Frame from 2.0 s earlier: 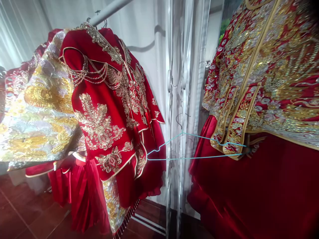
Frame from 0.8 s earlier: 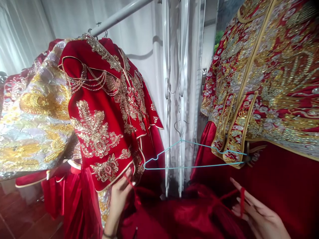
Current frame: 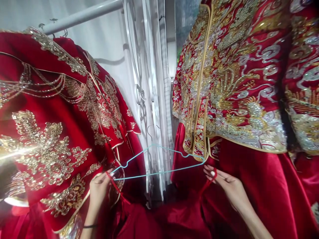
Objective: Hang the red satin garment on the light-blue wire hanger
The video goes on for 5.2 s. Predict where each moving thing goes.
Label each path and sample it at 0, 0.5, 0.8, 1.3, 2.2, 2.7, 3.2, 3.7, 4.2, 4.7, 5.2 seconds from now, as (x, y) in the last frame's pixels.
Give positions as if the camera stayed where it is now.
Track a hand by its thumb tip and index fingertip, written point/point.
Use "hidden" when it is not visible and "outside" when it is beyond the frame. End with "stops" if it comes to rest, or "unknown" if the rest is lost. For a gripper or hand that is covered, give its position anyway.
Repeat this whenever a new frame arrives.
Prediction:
red satin dress: (163, 222) (158, 231) outside outside outside outside outside (164, 227) (170, 231) outside outside
light-blue wire hanger: (157, 159) (156, 164) (155, 167) (158, 164) (159, 160) stops
left hand: (112, 175)/(112, 171) (110, 181)/(111, 179) (110, 183)/(109, 186) (124, 172)/(126, 176) (115, 238)/outside (112, 231)/(113, 218) (124, 212)/(120, 200) (114, 174)/(113, 168) (130, 167)/(129, 170) (129, 176)/(130, 171) (115, 197)/(117, 186)
right hand: (210, 172)/(206, 166) (188, 159)/(187, 162) (185, 166)/(187, 169) (184, 163)/(183, 166) outside (221, 227)/(219, 227) (208, 207)/(206, 195) (207, 169)/(207, 160) (204, 166)/(202, 165) (192, 165)/(189, 165) (143, 164)/(138, 159)

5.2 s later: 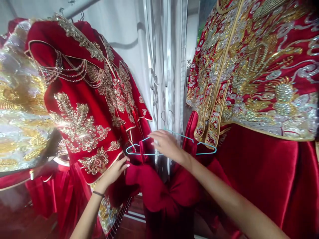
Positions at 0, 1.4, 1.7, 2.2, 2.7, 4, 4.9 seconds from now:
red satin dress: (168, 202) (169, 199) (171, 196) (176, 200) (169, 203) (163, 204) (170, 201)
light-blue wire hanger: (169, 143) (167, 142) (165, 143) (164, 144) (164, 144) (162, 144) (166, 141)
left hand: (129, 167)/(131, 160) (148, 148)/(149, 144) (196, 148)/(195, 148) (196, 155)/(193, 159) (191, 153)/(191, 161) (128, 146)/(126, 154) (141, 145)/(137, 139)
right hand: (154, 143)/(149, 139) (206, 154)/(212, 156) (213, 160)/(213, 163) (218, 153)/(215, 157) (192, 148)/(193, 144) (132, 145)/(127, 136) (199, 148)/(201, 140)

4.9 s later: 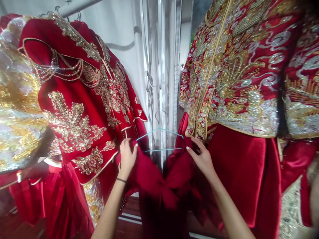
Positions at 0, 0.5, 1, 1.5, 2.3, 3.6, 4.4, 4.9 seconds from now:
red satin dress: (163, 196) (163, 199) (164, 204) (158, 213) (162, 207) (159, 201) (161, 195) (161, 193)

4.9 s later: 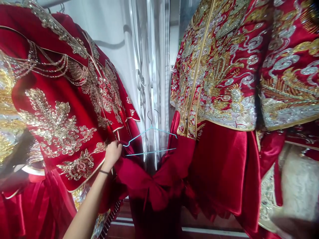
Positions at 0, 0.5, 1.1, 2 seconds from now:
red satin dress: (156, 193) (154, 186) (154, 188) (153, 192)

